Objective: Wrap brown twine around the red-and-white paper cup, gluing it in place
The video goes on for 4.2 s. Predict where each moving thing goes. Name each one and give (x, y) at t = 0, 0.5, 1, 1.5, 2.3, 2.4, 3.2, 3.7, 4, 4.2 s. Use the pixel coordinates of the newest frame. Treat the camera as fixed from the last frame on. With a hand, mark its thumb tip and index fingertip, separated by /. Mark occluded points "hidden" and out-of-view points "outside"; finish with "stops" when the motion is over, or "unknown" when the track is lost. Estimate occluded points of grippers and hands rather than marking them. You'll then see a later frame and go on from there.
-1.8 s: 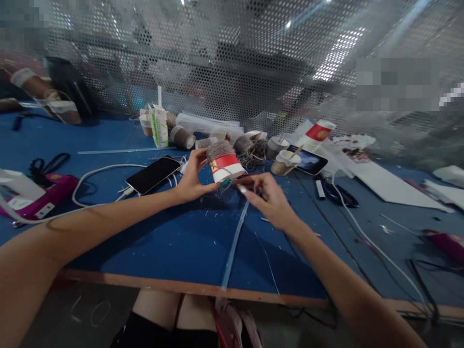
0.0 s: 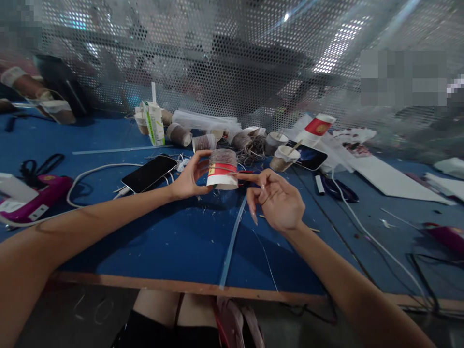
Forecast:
red-and-white paper cup wrapped with twine: (223, 169) (223, 170) (224, 175) (224, 176) (223, 178) (223, 177) (224, 178) (231, 182) stops
left hand: (216, 190)/(213, 156) (216, 191)/(214, 155) (215, 193)/(218, 159) (215, 193)/(220, 160) (216, 195)/(224, 163) (213, 192)/(223, 162) (215, 191)/(222, 162) (218, 206)/(221, 163) (221, 203)/(222, 157) (221, 199)/(224, 159)
right hand: (277, 173)/(267, 187) (288, 166)/(283, 181) (268, 176)/(262, 190) (243, 193)/(241, 204) (236, 199)/(236, 203) (263, 185)/(256, 202) (272, 189)/(248, 193) (230, 207)/(246, 162) (229, 200)/(252, 163) (226, 201)/(248, 162)

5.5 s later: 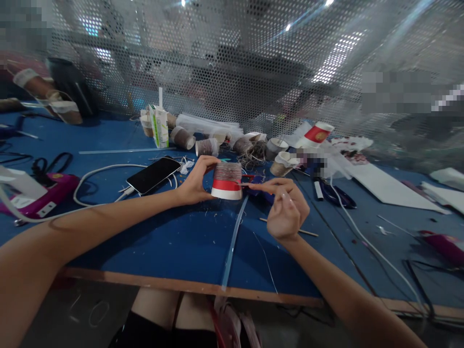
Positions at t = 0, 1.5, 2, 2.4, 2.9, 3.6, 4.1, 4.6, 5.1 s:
red-and-white paper cup wrapped with twine: (228, 181) (221, 166) (220, 167) (221, 171) (219, 173) (219, 174) (220, 173) (221, 171) (222, 170)
blue hot glue gun: (260, 190) hidden (265, 175) (267, 180) (250, 195) (249, 196) (252, 195) (258, 192) (263, 191)
left hand: (224, 197)/(221, 163) (220, 185)/(209, 152) (217, 184)/(212, 154) (215, 185)/(218, 156) (216, 185)/(221, 158) (213, 186)/(222, 159) (215, 185)/(221, 158) (214, 184)/(217, 156) (215, 182)/(214, 155)

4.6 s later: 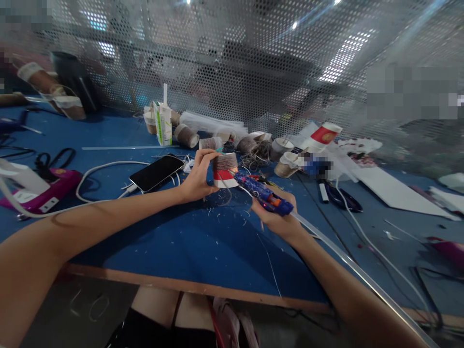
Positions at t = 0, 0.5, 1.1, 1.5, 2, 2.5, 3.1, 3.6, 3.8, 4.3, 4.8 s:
red-and-white paper cup wrapped with twine: (225, 170) (226, 169) (227, 168) (227, 168) (227, 165) (226, 169) (227, 177) (226, 174) (227, 175) (228, 177) (228, 180)
blue hot glue gun: (264, 193) (269, 192) (273, 190) (269, 183) (260, 197) stops
left hand: (218, 183)/(222, 155) (219, 182)/(219, 154) (217, 182)/(217, 153) (223, 185)/(218, 153) (225, 187)/(214, 151) (224, 189)/(218, 154) (221, 191)/(222, 161) (220, 186)/(219, 158) (223, 190)/(222, 158) (222, 194)/(225, 161) (221, 196)/(229, 163)
right hand: (253, 198)/(261, 207) (256, 196)/(263, 206) (258, 194)/(265, 203) (260, 189)/(267, 194) (260, 192)/(271, 184) (238, 205)/(254, 202) (261, 180)/(267, 189) (295, 182)/(280, 194) (278, 189)/(269, 200) (284, 178)/(280, 192) (264, 189)/(261, 202)

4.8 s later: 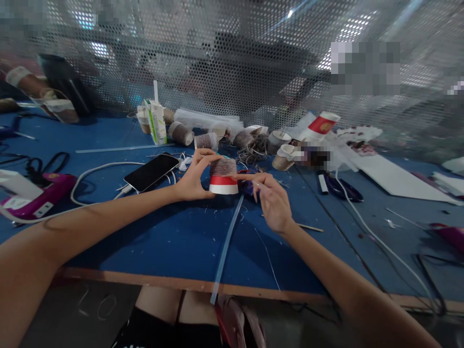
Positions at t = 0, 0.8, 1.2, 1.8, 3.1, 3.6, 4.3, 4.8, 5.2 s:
red-and-white paper cup wrapped with twine: (223, 176) (223, 176) (228, 179) (229, 180) (226, 174) (231, 185) (217, 154) (218, 158) (220, 159)
blue hot glue gun: (252, 190) (252, 190) (252, 190) (252, 190) (252, 190) (252, 190) (252, 190) (253, 190) (272, 167)
left hand: (217, 192)/(223, 159) (215, 190)/(224, 160) (222, 201)/(222, 162) (223, 198)/(226, 158) (221, 196)/(220, 157) (222, 202)/(228, 164) (217, 174)/(200, 144) (218, 181)/(203, 147) (218, 176)/(207, 146)
right hand: (259, 183)/(257, 196) (261, 191)/(247, 201) (230, 205)/(251, 161) (232, 203)/(253, 171) unknown

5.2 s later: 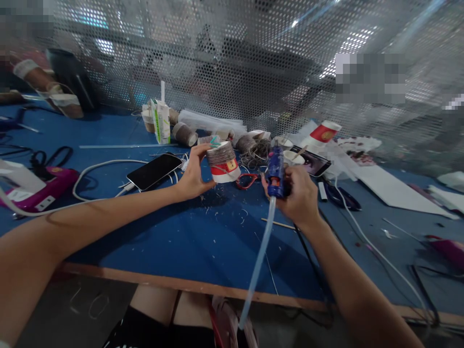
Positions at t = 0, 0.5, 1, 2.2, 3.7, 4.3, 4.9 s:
blue hot glue gun: (276, 172) (271, 193) (262, 192) (266, 193) (274, 189) (254, 192) (253, 197)
right hand: (264, 184)/(274, 178) (250, 198)/(260, 198) (245, 196)/(257, 199) (251, 195)/(261, 200) (259, 189)/(268, 198) (244, 203)/(260, 182) (248, 207)/(247, 196)

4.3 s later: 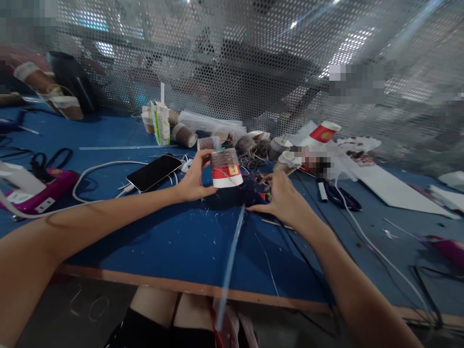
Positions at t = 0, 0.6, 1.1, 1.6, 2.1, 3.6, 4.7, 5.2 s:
red-and-white paper cup wrapped with twine: (226, 168) (223, 165) (226, 170) (226, 172) (228, 174) (230, 179) (214, 172) (220, 177)
left hand: (221, 187)/(216, 154) (218, 183)/(213, 152) (219, 188)/(216, 156) (218, 189)/(218, 157) (216, 188)/(222, 160) (220, 198)/(221, 161) (216, 187)/(220, 163) (252, 162)/(261, 160)
right hand: (244, 203)/(260, 183) (248, 208)/(247, 197) (260, 192)/(253, 190) (267, 184)/(265, 186) (279, 175)/(270, 187) (285, 170)/(278, 186) (316, 168)/(295, 193) (280, 187)/(275, 205)

